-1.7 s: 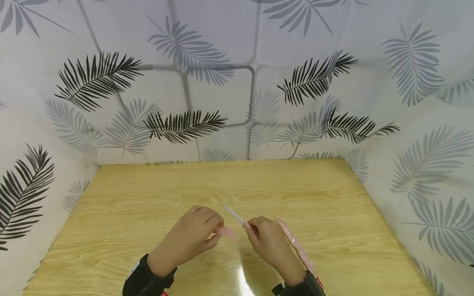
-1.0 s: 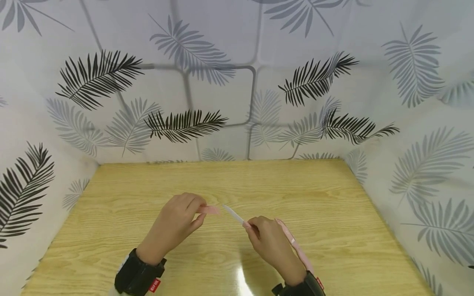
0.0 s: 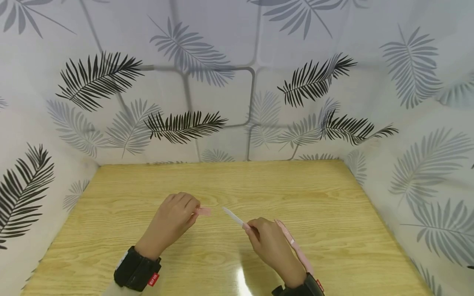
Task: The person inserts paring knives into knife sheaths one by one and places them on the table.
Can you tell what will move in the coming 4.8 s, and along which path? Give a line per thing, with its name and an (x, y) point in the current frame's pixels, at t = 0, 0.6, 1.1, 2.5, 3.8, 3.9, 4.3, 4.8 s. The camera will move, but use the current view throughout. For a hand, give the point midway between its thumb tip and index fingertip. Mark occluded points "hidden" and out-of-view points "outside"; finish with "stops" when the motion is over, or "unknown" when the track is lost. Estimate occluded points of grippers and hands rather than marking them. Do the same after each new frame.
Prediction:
paring knife with pink handle and white blade: (245, 226) (240, 227) (237, 229) (236, 234) (237, 236) (236, 236) (233, 235) (231, 235)
pink knife sheath: (197, 211) (200, 212) (201, 211) (201, 218) (212, 225) (213, 226) (213, 229) (215, 230)
left hand: (202, 204) (204, 206) (205, 206) (206, 213) (217, 218) (217, 219) (216, 220) (219, 223)
right hand: (246, 221) (242, 222) (239, 224) (237, 229) (238, 230) stops

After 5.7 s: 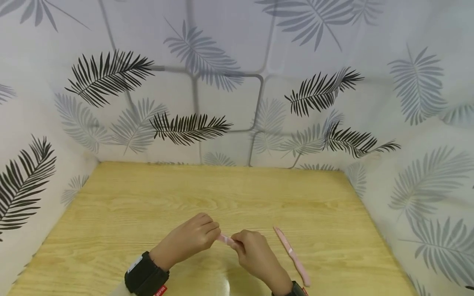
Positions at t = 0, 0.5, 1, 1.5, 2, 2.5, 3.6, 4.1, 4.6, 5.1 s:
paring knife with pink handle and white blade: (229, 241) (230, 243) (233, 246) (233, 247) (233, 245) (240, 243) (276, 247) (279, 256) stops
pink knife sheath: (217, 235) (218, 239) (220, 242) (220, 243) (219, 241) (225, 237) (266, 233) (270, 241) (268, 244) (267, 244)
left hand: (220, 226) (221, 231) (224, 233) (223, 234) (222, 234) (220, 228) (201, 232) (202, 238) stops
right hand: (233, 236) (234, 238) (234, 240) (235, 241) (236, 241) (243, 240) (273, 243) (276, 252) stops

